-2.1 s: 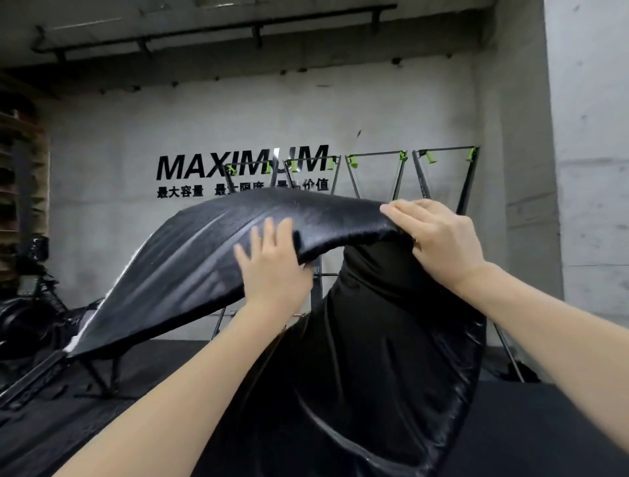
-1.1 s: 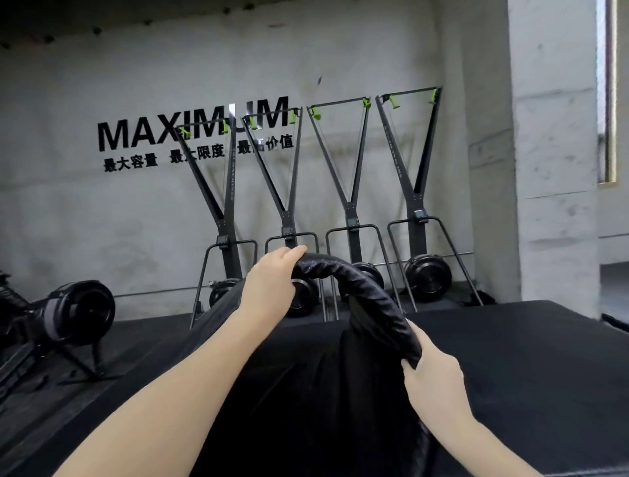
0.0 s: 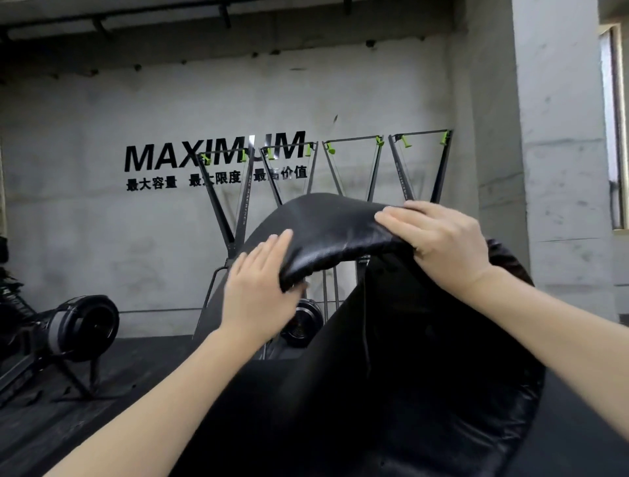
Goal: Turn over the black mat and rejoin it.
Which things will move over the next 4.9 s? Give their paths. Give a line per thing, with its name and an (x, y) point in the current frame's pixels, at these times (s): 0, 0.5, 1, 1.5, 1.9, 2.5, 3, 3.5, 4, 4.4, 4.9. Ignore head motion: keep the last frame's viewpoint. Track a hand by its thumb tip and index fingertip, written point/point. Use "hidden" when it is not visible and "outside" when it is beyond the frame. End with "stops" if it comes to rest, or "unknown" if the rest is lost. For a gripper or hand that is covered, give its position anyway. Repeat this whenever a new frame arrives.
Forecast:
black mat: (378, 305) (400, 337) (427, 334) (439, 199) (378, 243) (435, 430) (400, 435) (385, 428) (426, 412) (427, 436) (402, 424)
left hand: (299, 286)/(288, 236) (351, 265)/(369, 236) (341, 277)/(362, 248) (274, 229)/(289, 181) (317, 288)/(341, 253) (410, 470)/(432, 435) outside outside/(310, 438) (367, 460)/(389, 417) outside outside/(331, 454)
right hand: (419, 226)/(383, 215) (426, 274)/(397, 247) (506, 362)/(478, 299) (457, 149)/(420, 133) (509, 282)/(474, 244) outside outside outside/(400, 464) outside/(484, 442) outside outside/(372, 476)

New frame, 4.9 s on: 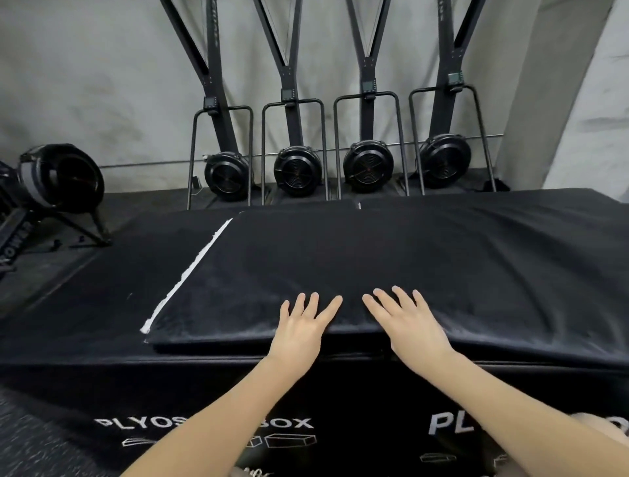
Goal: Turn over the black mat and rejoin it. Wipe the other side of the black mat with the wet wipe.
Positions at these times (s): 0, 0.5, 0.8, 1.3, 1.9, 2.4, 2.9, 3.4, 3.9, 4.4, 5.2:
black mat: (418, 261) (455, 263) (452, 266) (429, 274) stops
white wet wipe: hidden hidden hidden hidden hidden hidden outside outside (516, 352) (343, 273) (254, 349)
left hand: (308, 326)/(336, 289) (377, 345)/(408, 306) (430, 373)/(408, 327) (601, 361)/(613, 355) outside outside outside outside (507, 343)/(523, 337) (330, 276)/(333, 271) (250, 349)/(247, 330)
right hand: (410, 348)/(378, 305) (498, 364)/(453, 318) (450, 370)/(439, 327) (622, 380)/(607, 374) unknown

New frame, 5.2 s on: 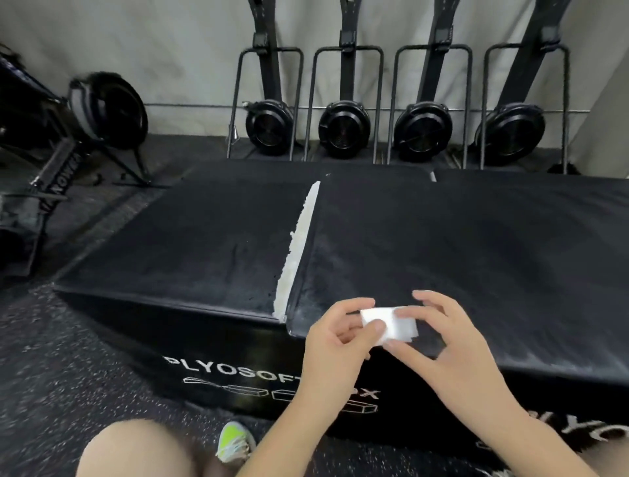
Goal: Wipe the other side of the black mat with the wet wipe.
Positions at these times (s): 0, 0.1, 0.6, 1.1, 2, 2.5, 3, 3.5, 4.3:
white wet wipe: (389, 326) (384, 325) (323, 312) (311, 304) (313, 313) (317, 299) (319, 319) (334, 320) (326, 282)
left hand: (382, 325)/(379, 304) (376, 317)/(379, 299) (310, 307)/(322, 282) (305, 292)/(310, 282) (310, 318)/(312, 307) (291, 310)/(314, 300) (312, 331)/(311, 331) (331, 331)/(326, 337) (317, 293)/(318, 300)
right hand: (388, 349)/(393, 323) (371, 348)/(379, 319) (334, 306)/(329, 310) (311, 305)/(314, 294) (335, 311)/(332, 288) (345, 307)/(335, 289) (345, 308)/(336, 289) (347, 308)/(338, 290) (358, 316)/(355, 288)

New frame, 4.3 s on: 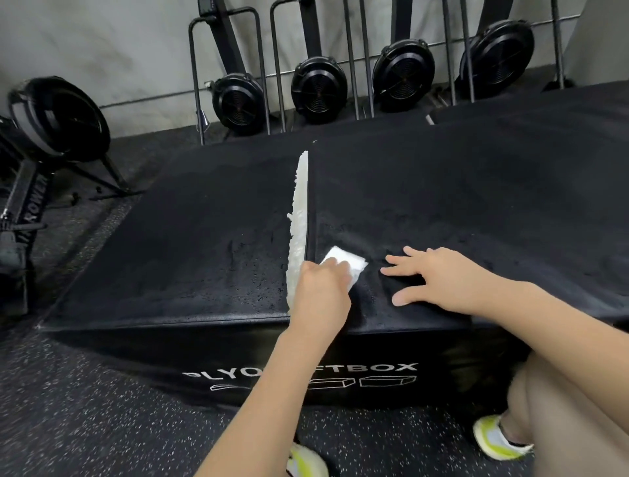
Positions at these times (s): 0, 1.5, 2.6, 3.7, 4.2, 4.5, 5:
white wet wipe: (343, 267) (353, 325) (332, 290) (350, 255) (323, 242) (322, 243) (321, 250)
left hand: (335, 279)/(339, 289) (325, 343)/(345, 332) (340, 314)/(340, 320) (339, 276)/(353, 271) (315, 264)/(326, 251) (309, 277)/(323, 259) (307, 261)/(323, 253)
right hand: (389, 298)/(377, 266) (393, 300)/(379, 268) (392, 299)/(377, 264) (373, 240)/(366, 220) (376, 243)/(368, 225) stops

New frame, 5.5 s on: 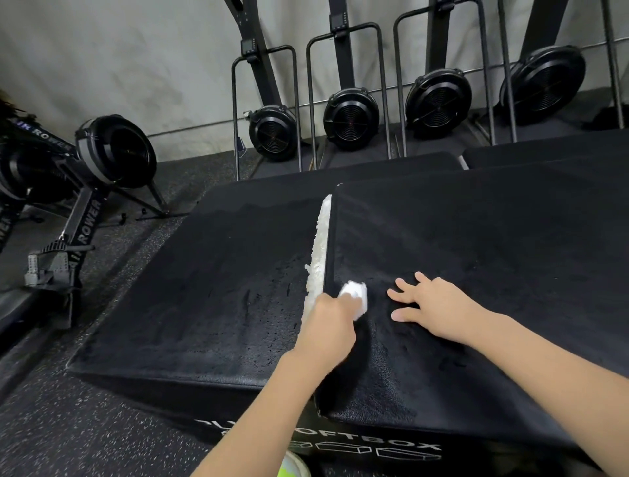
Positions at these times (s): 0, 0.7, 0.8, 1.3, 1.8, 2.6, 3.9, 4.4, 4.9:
white wet wipe: (354, 298) (336, 298) (335, 317) (331, 339) (341, 257) (341, 263) (349, 186) (367, 208) (358, 178)
left hand: (330, 313)/(351, 301) (324, 322)/(337, 305) (323, 339)/(337, 316) (315, 377)/(334, 348) (332, 276)/(337, 281) (331, 280)/(333, 286) (337, 198)/(343, 189) (345, 211)/(359, 214) (341, 188)/(360, 170)
right hand: (394, 310)/(386, 287) (394, 311)/(388, 287) (394, 310)/(387, 286) (395, 311)/(388, 287) (397, 311)/(386, 288) (386, 284)/(387, 274) (368, 236)/(371, 219) stops

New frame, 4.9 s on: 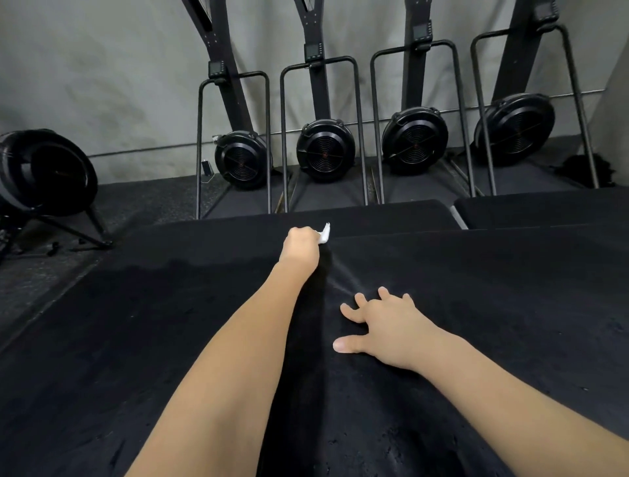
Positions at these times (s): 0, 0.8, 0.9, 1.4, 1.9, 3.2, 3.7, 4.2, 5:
white wet wipe: (323, 234) (363, 259) (325, 254) (308, 258) (305, 267) (375, 285) (310, 296) (298, 299) (365, 365)
left hand: (300, 247)/(327, 222) (324, 266)/(336, 277) (298, 265)/(312, 272) (287, 269)/(299, 277) (288, 286)/(298, 282) (354, 303)/(372, 311) (287, 320)/(310, 323) (273, 317)/(294, 322) (329, 384)/(374, 381)
right hand: (334, 341)/(341, 302) (333, 340)/(341, 302) (333, 339)/(341, 302) (333, 339)/(342, 302) (343, 345)/(347, 307) (386, 370)/(382, 323) (388, 369)/(382, 320) (388, 367)/(383, 319) (386, 365)/(383, 319)

